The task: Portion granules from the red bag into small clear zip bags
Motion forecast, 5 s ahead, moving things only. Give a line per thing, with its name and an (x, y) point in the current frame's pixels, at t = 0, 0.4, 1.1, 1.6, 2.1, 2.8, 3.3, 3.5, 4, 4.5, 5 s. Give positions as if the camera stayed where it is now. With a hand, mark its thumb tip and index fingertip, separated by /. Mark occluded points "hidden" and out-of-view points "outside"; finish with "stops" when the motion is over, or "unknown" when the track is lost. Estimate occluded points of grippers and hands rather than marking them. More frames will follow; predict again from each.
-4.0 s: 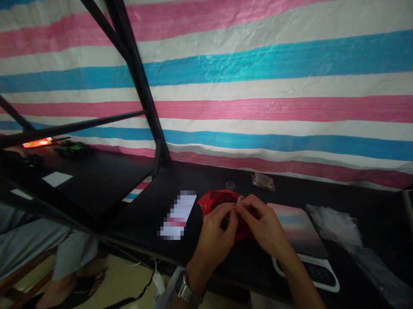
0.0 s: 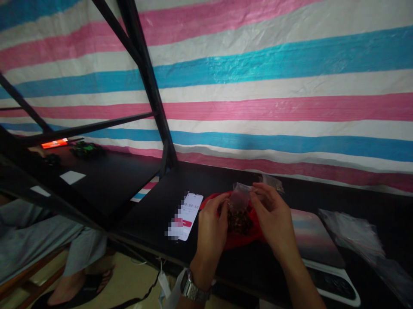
small clear zip bag: (241, 197) (239, 199) (240, 200) (354, 230) hidden hidden hidden hidden hidden hidden hidden
small clear zip bag: (272, 181) (272, 181) (272, 181) (272, 181) (272, 181) (273, 178) (264, 216) (260, 212) (260, 212) (237, 202) (242, 196)
left hand: (224, 201)/(231, 195) (226, 203)/(232, 195) (229, 203)/(235, 197) (224, 198)/(226, 194) (225, 199)/(228, 195) (225, 200)/(233, 196) (268, 216)/(268, 218) (268, 223)/(268, 222) (261, 215)/(267, 221) (231, 203)/(231, 210) (220, 199)/(226, 199)
right hand: (250, 191)/(252, 185) (244, 199)/(244, 185) (242, 201)/(240, 190) (371, 224)/(383, 218) (335, 205)/(324, 200) (276, 171)/(277, 183) (254, 210)/(261, 221) (254, 212)/(261, 223) (257, 210)/(260, 222) (254, 199)/(253, 209) (248, 193)/(253, 191)

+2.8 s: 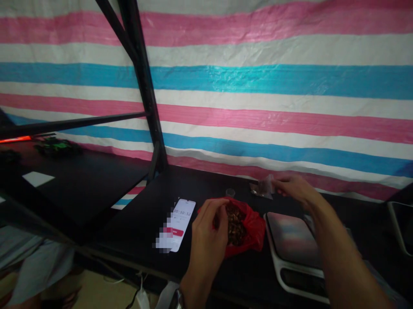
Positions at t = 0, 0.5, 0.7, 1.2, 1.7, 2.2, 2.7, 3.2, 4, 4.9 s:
red plastic bag of granules: (239, 227) (239, 227) (239, 227) (239, 227) (239, 227) (239, 227) (229, 229) (229, 228) (236, 229) (236, 229)
small clear zip bag: (266, 185) (262, 223) (258, 219) (258, 219) (235, 209) (239, 203) (234, 210) (234, 205) (239, 208) (235, 213)
left hand: (223, 207)/(231, 203) (266, 223)/(265, 225) (265, 230)/(265, 229) (259, 222)/(264, 228) (229, 210)/(229, 217) (217, 206)/(222, 205) (215, 205)/(208, 197) (214, 203)/(208, 194) (221, 207)/(227, 208) (220, 203)/(227, 205)
right hand: (268, 178)/(269, 190) (254, 218)/(259, 228) (254, 220)/(259, 231) (256, 217)/(258, 230) (252, 206)/(250, 216) (245, 200)/(249, 198) (245, 202)/(243, 196) (245, 202)/(240, 197) (253, 199)/(252, 192) (241, 212)/(237, 214)

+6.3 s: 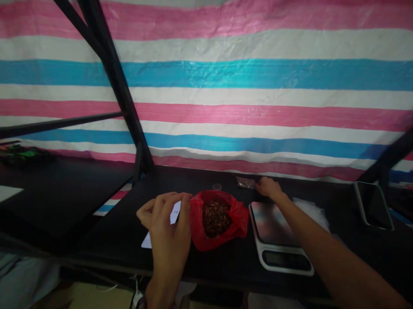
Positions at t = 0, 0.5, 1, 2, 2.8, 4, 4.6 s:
small clear zip bag: (246, 183) (249, 185) (235, 204) (241, 215) (240, 215) (225, 200) (216, 201)
left hand: (186, 196)/(190, 199) (184, 199)/(189, 202) (238, 200)/(240, 211) (246, 208)/(240, 222) (244, 212)/(239, 224) (200, 203)/(193, 191) (197, 197)/(193, 190)
right hand: (254, 183)/(257, 181) (247, 175)/(250, 176) (228, 217)/(239, 209) (236, 213)/(242, 211) (236, 217)/(235, 208) (235, 196)/(235, 193) (229, 193)/(221, 190)

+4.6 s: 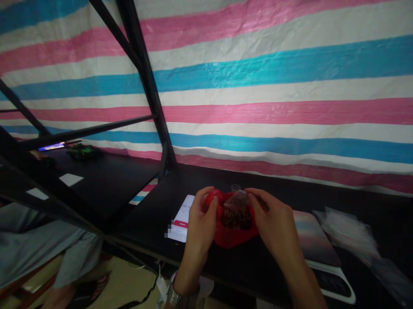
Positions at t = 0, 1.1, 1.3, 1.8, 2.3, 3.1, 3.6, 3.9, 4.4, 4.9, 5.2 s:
red plastic bag of granules: (234, 221) (235, 219) (236, 221) (234, 221) (233, 220) (241, 216) (242, 215) (240, 219) (232, 228) (234, 233) (233, 232)
small clear zip bag: (237, 202) (239, 197) (237, 198) (234, 198) (236, 193) (282, 175) (285, 163) (283, 162) (230, 193) (241, 206) (244, 211)
left hand: (217, 196)/(213, 189) (222, 197)/(216, 180) (225, 200)/(226, 188) (225, 201)/(231, 199) (222, 198)/(227, 197) (213, 190)/(213, 181) (216, 204)/(215, 175) (213, 208)/(212, 178) (209, 226)/(221, 205) unknown
right hand: (250, 195)/(241, 191) (246, 189)/(244, 189) (247, 187)/(244, 188) (245, 189)/(242, 187) (241, 201)/(238, 200) (281, 182)/(280, 186) (284, 176)/(283, 176) (282, 176)/(281, 174) (247, 196)/(241, 198) (254, 202)/(248, 205) (256, 211)/(250, 212)

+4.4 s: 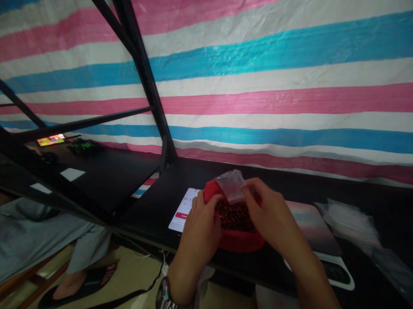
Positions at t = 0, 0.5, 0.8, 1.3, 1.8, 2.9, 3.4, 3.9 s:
red plastic bag of granules: (235, 220) (237, 224) (235, 223) (243, 217) (248, 220) (251, 220) (247, 220) (259, 219)
small clear zip bag: (232, 185) (243, 198) (246, 203) (315, 187) (341, 214) stops
right hand: (249, 189)/(244, 190) (256, 195)/(250, 197) (258, 203)/(252, 204) (329, 195)/(331, 192) (269, 194)/(262, 188) (264, 223)/(245, 204) (267, 234)/(249, 204) (346, 216)/(331, 202)

